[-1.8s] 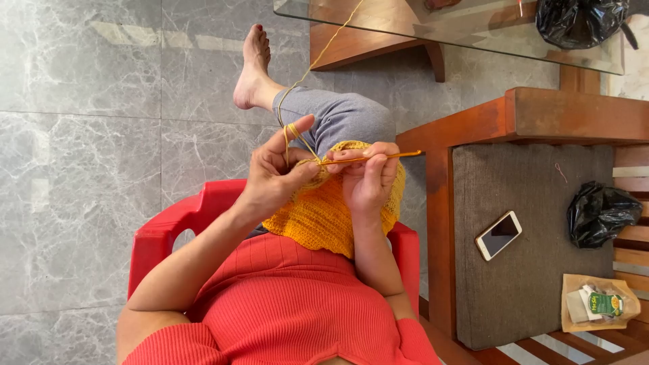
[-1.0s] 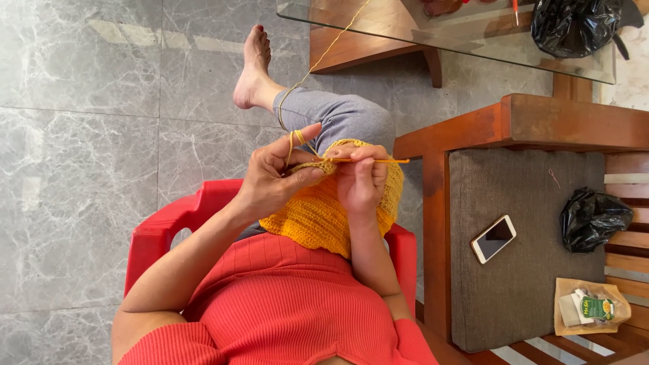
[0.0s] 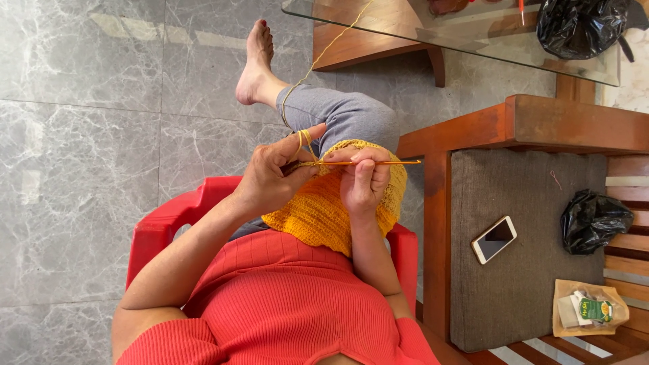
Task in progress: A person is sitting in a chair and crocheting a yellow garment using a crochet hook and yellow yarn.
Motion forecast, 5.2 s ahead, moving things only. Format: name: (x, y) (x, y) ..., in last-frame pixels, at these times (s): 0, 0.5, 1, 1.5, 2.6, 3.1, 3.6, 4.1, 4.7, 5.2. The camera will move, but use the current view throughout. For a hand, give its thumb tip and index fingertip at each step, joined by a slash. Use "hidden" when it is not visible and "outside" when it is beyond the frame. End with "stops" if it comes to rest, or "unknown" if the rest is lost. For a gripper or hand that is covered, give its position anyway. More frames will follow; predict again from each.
orange crochet hook: (360, 162) (359, 173) (335, 186) (359, 192) (424, 291) (340, 241) (390, 240) (394, 219) (361, 231) (405, 237)
yellow crocheted garment: (329, 205) (328, 206) (334, 205) (325, 205) (355, 264) (345, 242) (330, 237) (333, 238) (332, 239) (330, 244)
left hand: (314, 169)/(322, 125) (309, 166)/(320, 126) (321, 173)/(319, 127) (319, 169)/(319, 129) (292, 312)/(339, 213) (326, 229)/(290, 143) (322, 216)/(310, 140) (326, 224)/(326, 153) (330, 229)/(325, 149) (316, 227)/(333, 189)
right hand: (373, 163)/(358, 161) (350, 172)/(341, 166) (322, 179)/(322, 166) (361, 193)/(353, 182) (409, 304)/(395, 274) (328, 243)/(324, 237) (389, 243)/(373, 226) (406, 225)/(384, 214) (348, 235)/(342, 218) (417, 246)/(389, 235)

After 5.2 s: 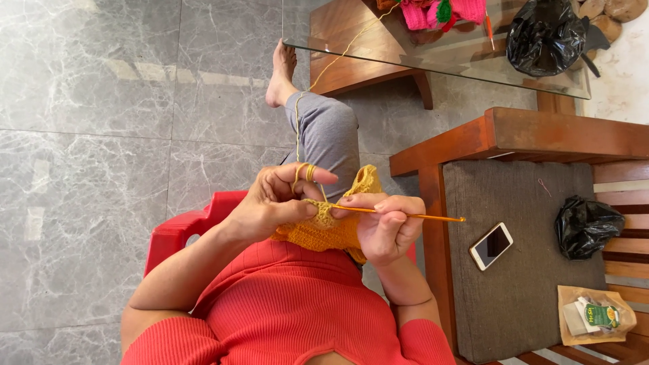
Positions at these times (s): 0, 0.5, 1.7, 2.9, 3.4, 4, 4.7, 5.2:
orange crochet hook: (396, 213) (359, 210) (393, 205) (376, 231) (387, 217) (358, 212) (397, 201) (364, 223)
left hand: (318, 210)/(331, 176) (328, 203)/(324, 151) (327, 203)/(326, 158) (326, 206)/(325, 156) (327, 205)/(329, 173) (333, 210)/(330, 167) (320, 206)/(287, 215) (334, 228)/(282, 120)
right hand: (406, 218)/(382, 213) (355, 213)/(344, 202) (394, 207)/(377, 198) (373, 239)/(360, 217) (396, 222)/(378, 212) (353, 210)/(339, 199) (411, 200)/(391, 201) (362, 229)/(347, 216)

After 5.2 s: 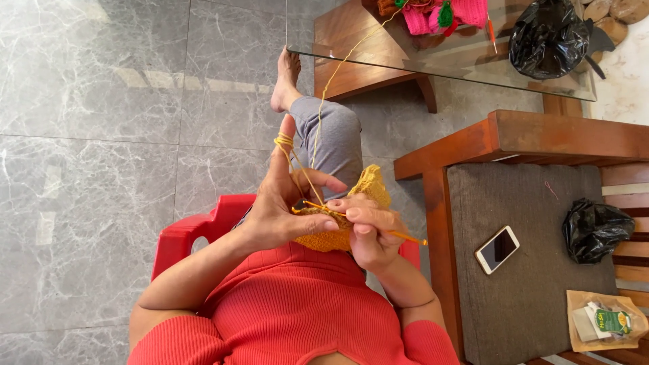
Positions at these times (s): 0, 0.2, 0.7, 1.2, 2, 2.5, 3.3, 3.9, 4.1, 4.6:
orange crochet hook: (365, 222) (366, 223) (348, 237) (363, 216) (345, 215) (359, 209) (375, 199) (383, 198) (375, 208) (389, 213)
left hand: (336, 227)/(285, 122) (335, 224)/(282, 118) (334, 211)/(287, 129) (331, 223)/(294, 128) (328, 209)/(275, 132) (329, 222)/(299, 132) (324, 208)/(297, 125) (328, 250)/(333, 153) (337, 211)/(322, 146) (332, 203)/(325, 150)
right hand: (363, 228)/(349, 215) (362, 226)/(348, 214) (333, 229)/(329, 217) (361, 220)/(347, 209) (332, 212)/(332, 200) (361, 215)/(342, 205) (379, 201)/(361, 200) (391, 197)/(370, 197) (375, 207)/(358, 202) (391, 215)/(377, 205)

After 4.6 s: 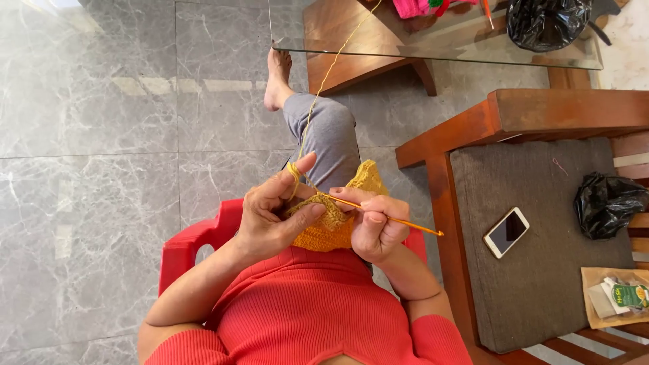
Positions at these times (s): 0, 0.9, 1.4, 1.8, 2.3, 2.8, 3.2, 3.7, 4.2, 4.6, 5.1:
orange crochet hook: (383, 214) (371, 197) (374, 206) (380, 226) (397, 217) (395, 219) (375, 227) (372, 240) (347, 236) (370, 220) (372, 218)
yellow crocheted garment: (333, 217) (324, 230) (334, 225) (338, 242) (349, 240) (346, 242) (335, 247) (339, 233) (333, 228) stops
left hand: (324, 207)/(311, 155) (319, 217)/(326, 177) (321, 242)/(331, 201) (282, 228)/(307, 188) (288, 270)/(259, 264) (311, 257)/(278, 261) (323, 215)/(315, 211) (340, 250)/(329, 174) (333, 226)/(317, 161) (327, 230)/(321, 169) (329, 228)/(315, 161)
right hand: (385, 216)/(371, 206) (384, 198)/(367, 198) (368, 206)/(354, 203) (387, 224)/(366, 225) (414, 215)/(392, 214) (411, 213)/(388, 213) (382, 222)/(364, 225) (364, 245)/(353, 227) (334, 238)/(331, 227) (378, 226)/(358, 220) (375, 224)/(358, 215)

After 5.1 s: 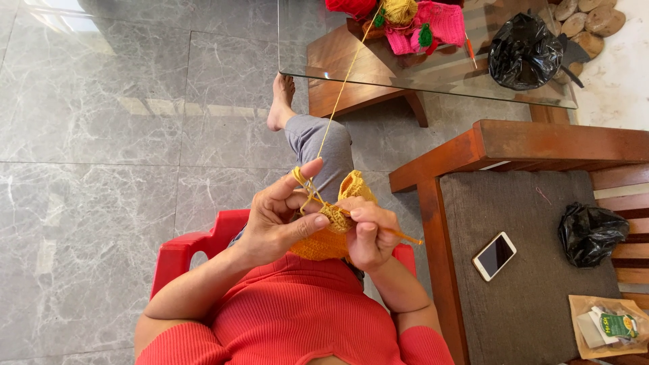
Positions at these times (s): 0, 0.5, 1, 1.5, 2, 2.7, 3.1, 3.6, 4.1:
orange crochet hook: (367, 220) (374, 212) (344, 222) (349, 220) (353, 221) (384, 231) (368, 219) (369, 210) (344, 227)
left hand: (328, 226)/(318, 164) (306, 199)/(310, 164) (323, 209)/(298, 155) (330, 221)/(311, 159) (326, 221)/(315, 162) (308, 222)/(312, 206) (325, 227)/(320, 213) (336, 233)/(309, 146) (328, 229)/(299, 147)
right hand: (370, 225)/(355, 217) (386, 212)/(369, 210) (336, 225)/(333, 213) (346, 226)/(333, 213) (353, 231)/(340, 217) (398, 237)/(378, 227) (382, 224)/(362, 219) (387, 213)/(369, 207) (336, 240)/(328, 224)

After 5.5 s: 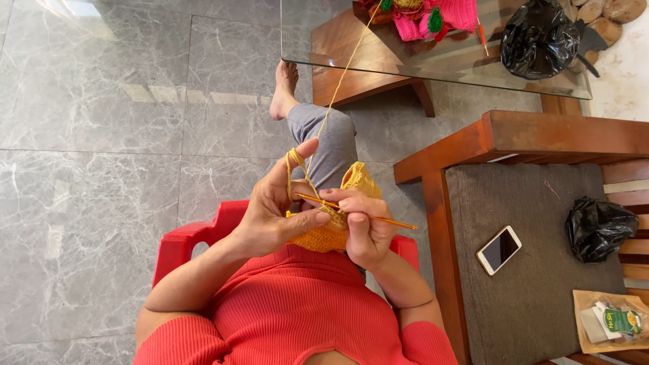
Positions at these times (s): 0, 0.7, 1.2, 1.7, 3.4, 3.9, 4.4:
orange crochet hook: (356, 212) (348, 195) (304, 166) (318, 166) (321, 158) (312, 152) (335, 183)
yellow crocheted garment: (333, 219) (333, 222) (337, 216) (325, 207) (344, 195) (352, 217) (375, 240)
left hand: (328, 220)/(312, 144) (313, 195)/(313, 191) (269, 171)/(271, 172) (280, 170)/(278, 179) (287, 152)/(294, 157) (279, 145)/(285, 149) (305, 170)/(309, 175)
right hand: (358, 215)/(347, 207) (320, 224)/(334, 198) outside unknown

